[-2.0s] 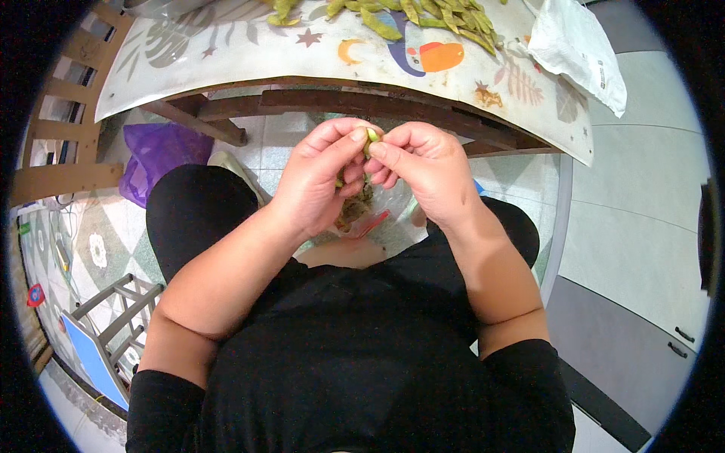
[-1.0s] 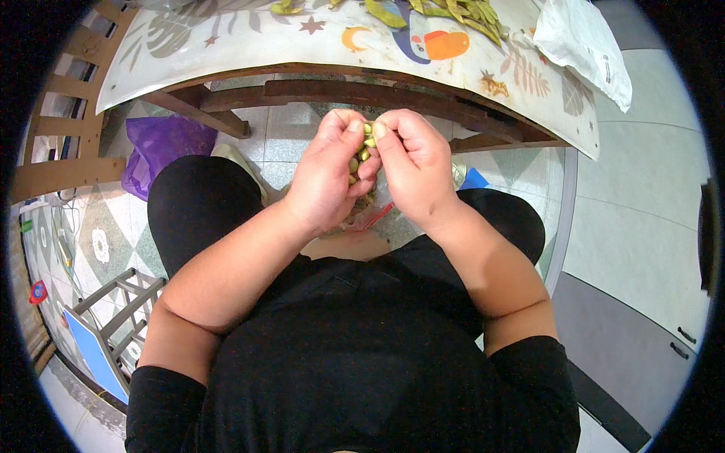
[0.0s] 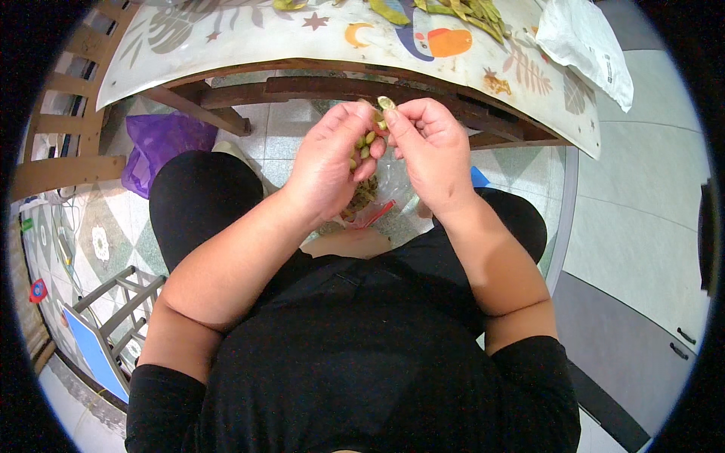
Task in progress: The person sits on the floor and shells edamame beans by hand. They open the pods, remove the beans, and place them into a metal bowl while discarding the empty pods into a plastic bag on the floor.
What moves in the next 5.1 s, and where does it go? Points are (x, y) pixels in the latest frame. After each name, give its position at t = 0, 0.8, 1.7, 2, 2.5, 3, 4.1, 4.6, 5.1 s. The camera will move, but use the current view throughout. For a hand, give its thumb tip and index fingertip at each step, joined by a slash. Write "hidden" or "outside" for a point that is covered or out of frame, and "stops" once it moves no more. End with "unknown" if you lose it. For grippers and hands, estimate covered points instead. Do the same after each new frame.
green edamame pod: hidden hidden (384, 80) (369, 115) (374, 128) (374, 126) (376, 119) (375, 121) (380, 125)
handful of shelled edamame beans: (362, 147) (332, 134) (333, 125) (337, 133) (342, 147) (347, 160) (367, 157) (362, 162) (360, 155)
left hand: (364, 107)/(374, 120) (321, 90)/(335, 111) (362, 108)/(378, 98) (370, 120)/(379, 118) (371, 119)/(373, 125) (356, 110)/(358, 120) (375, 120)/(379, 128) (372, 121)/(379, 129) (377, 128)/(376, 140)
right hand: (386, 118)/(386, 119) (407, 121)/(421, 136) (399, 95)/(395, 90) (383, 141)/(376, 132) (385, 133)/(388, 147) (382, 129)/(380, 133) (388, 118)/(383, 126) (390, 119)/(381, 124) (396, 118)/(387, 116)

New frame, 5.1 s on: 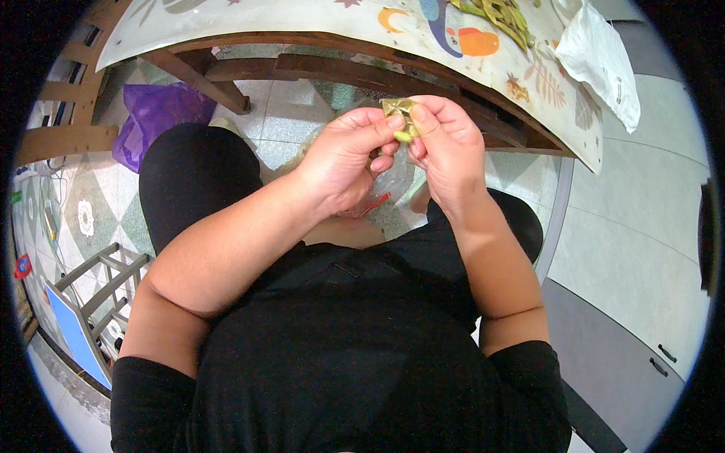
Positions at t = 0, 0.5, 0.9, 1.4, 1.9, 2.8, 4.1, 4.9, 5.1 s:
handful of shelled edamame beans: (373, 142) (370, 135) (325, 140) (347, 149) (341, 150) (329, 144) hidden hidden hidden
left hand: (396, 117)/(394, 128) (370, 85)/(391, 105) (335, 109)/(351, 111) (334, 117)/(368, 122) (330, 119)/(361, 124) (320, 114)/(346, 117) unknown
right hand: (417, 109)/(407, 106) (411, 102)/(406, 94) (382, 163)/(378, 166) (366, 173)/(367, 170) (370, 173)/(370, 172) (367, 174)/(370, 170) (420, 179)/(438, 134) (437, 141)/(456, 99) (435, 134)/(455, 93)

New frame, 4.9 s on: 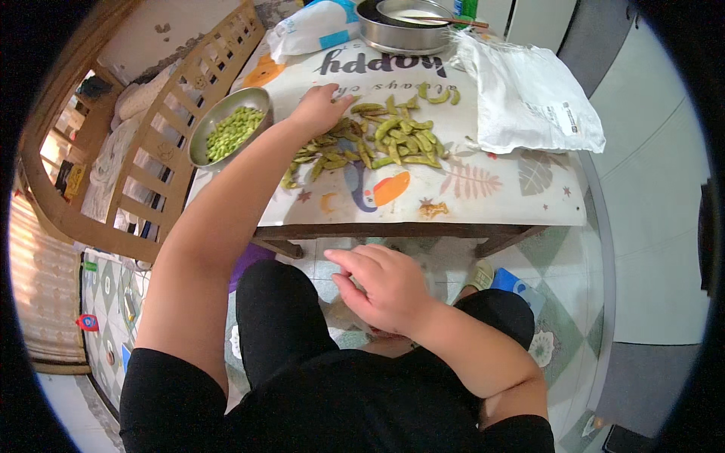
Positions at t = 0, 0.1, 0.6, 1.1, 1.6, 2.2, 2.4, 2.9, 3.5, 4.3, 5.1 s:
green edamame pod: hidden hidden hidden hidden (323, 77) (347, 156) (355, 171) (374, 193) (350, 237) (332, 246) (345, 243)
long green edamame pod: hidden hidden hidden hidden hidden (381, 182) (404, 190) (414, 203) (387, 248) (360, 247) (372, 238)
left hand: (346, 97)/(337, 86) (352, 89)/(345, 78) (333, 92)/(326, 90) (322, 120)/(325, 110) (327, 74)/(323, 81) (347, 152)/(354, 156) (344, 164)/(363, 167) (372, 253)/(391, 254) (341, 235)/(353, 231) (318, 231)/(329, 231) (338, 238)/(339, 228)
right hand: (343, 278)/(335, 255) (341, 275)/(334, 252) (329, 273)/(324, 258) (316, 277)/(312, 266) (365, 205)/(362, 196) (388, 182)/(385, 182) (391, 181)/(387, 181) (390, 198)/(378, 215) (357, 255)/(368, 257) (335, 254)/(339, 265) (348, 238)/(351, 253)

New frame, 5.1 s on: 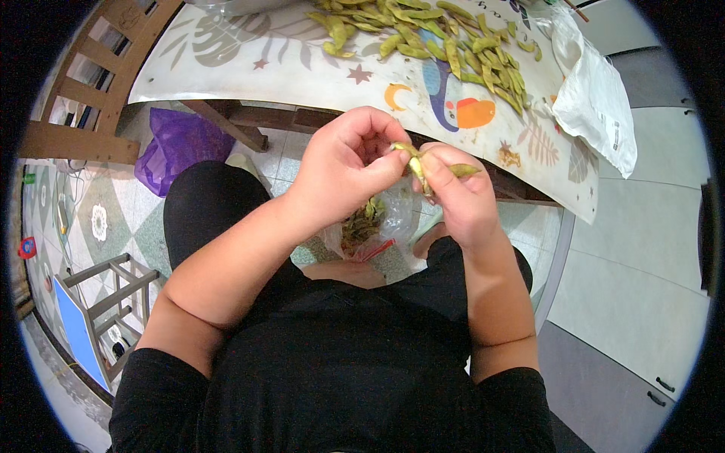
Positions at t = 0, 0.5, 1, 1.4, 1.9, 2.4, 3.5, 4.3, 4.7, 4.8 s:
green edamame pod: (413, 162) (414, 173) (426, 173) hidden hidden hidden hidden hidden hidden hidden
long green edamame pod: (461, 171) (456, 182) (466, 194) (439, 187) (429, 190) (423, 188) (409, 172) (411, 164) (408, 157) (410, 158)
small handful of shelled edamame beans: hidden hidden (394, 168) (395, 178) (391, 171) (382, 169) (393, 188) hidden hidden hidden
left hand: (402, 152)/(407, 137) (416, 163)/(414, 155) (395, 156)/(411, 148) (427, 183)/(435, 182) (420, 175)/(423, 172) (416, 174)/(414, 176) (403, 158)/(415, 158) (406, 159)/(411, 156) (401, 156)/(404, 156) (396, 151)/(399, 151)
right hand: (427, 158)/(418, 179) (426, 170)/(423, 186) (432, 195)/(444, 200) (425, 206)/(418, 207) (434, 194)/(422, 197) (427, 185)/(412, 202) (413, 181)/(422, 185) (428, 166)/(428, 167) (419, 168)/(420, 161) (414, 172)/(417, 165)

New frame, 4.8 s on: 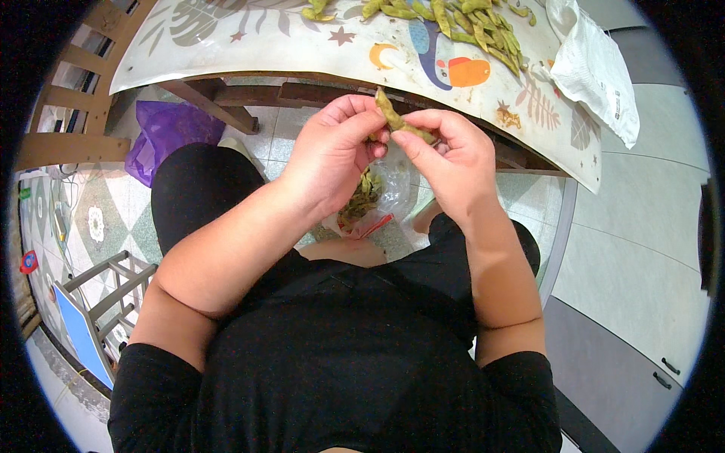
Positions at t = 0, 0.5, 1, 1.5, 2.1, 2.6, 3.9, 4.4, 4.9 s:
long green edamame pod: (399, 120) (398, 122) (399, 111) (401, 116) (390, 124) (398, 137) hidden hidden hidden
green edamame pod: hidden hidden hidden hidden hidden hidden (463, 37) (384, 123) (384, 127)
small handful of shelled edamame beans: hidden (383, 151) hidden hidden (405, 162) (403, 171) hidden hidden hidden
left hand: (382, 112)/(386, 112) (385, 114)/(392, 119) (400, 122)/(405, 119) (399, 124)/(402, 129) (404, 136)/(417, 133) (409, 159)/(419, 155) (385, 129)/(392, 154) (366, 101)/(387, 103) (372, 106)/(375, 112)
right hand: (405, 134)/(407, 128) (408, 126)/(403, 129) (415, 115)/(407, 118) (421, 119)/(416, 123) (409, 122)/(409, 120) (412, 129)/(411, 121) (452, 36)/(463, 36) (404, 139)/(400, 137) (391, 128)/(384, 143)

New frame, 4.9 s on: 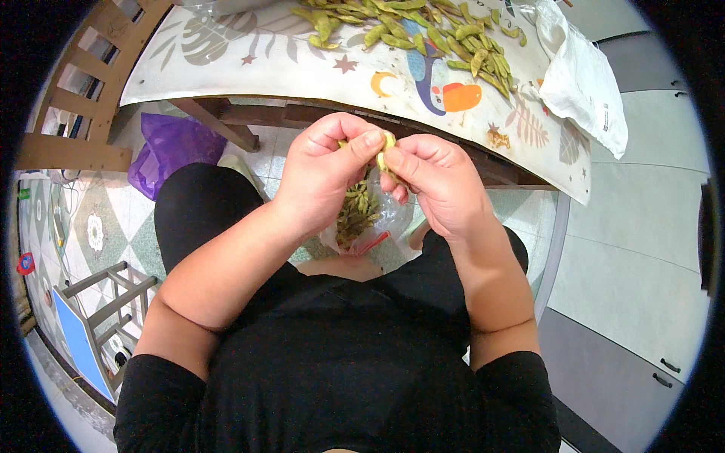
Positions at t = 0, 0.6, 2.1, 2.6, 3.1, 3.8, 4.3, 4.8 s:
green edamame pod: hidden hidden (489, 82) (391, 133) (387, 138) (366, 147) (379, 134) (387, 134)
left hand: (375, 133)/(377, 138) (378, 130)/(381, 138) (387, 149)/(402, 153) (378, 128)/(392, 122) (378, 133)/(379, 134) (360, 126)/(369, 132) (371, 130)/(382, 134) (373, 133)/(380, 138)
right hand: (391, 153)/(384, 167) (389, 144)/(386, 151) (479, 78)/(486, 80) (403, 152)/(408, 145) (389, 153)/(388, 160) (372, 154)/(376, 154) (389, 135)/(386, 138) (396, 136)/(391, 135)

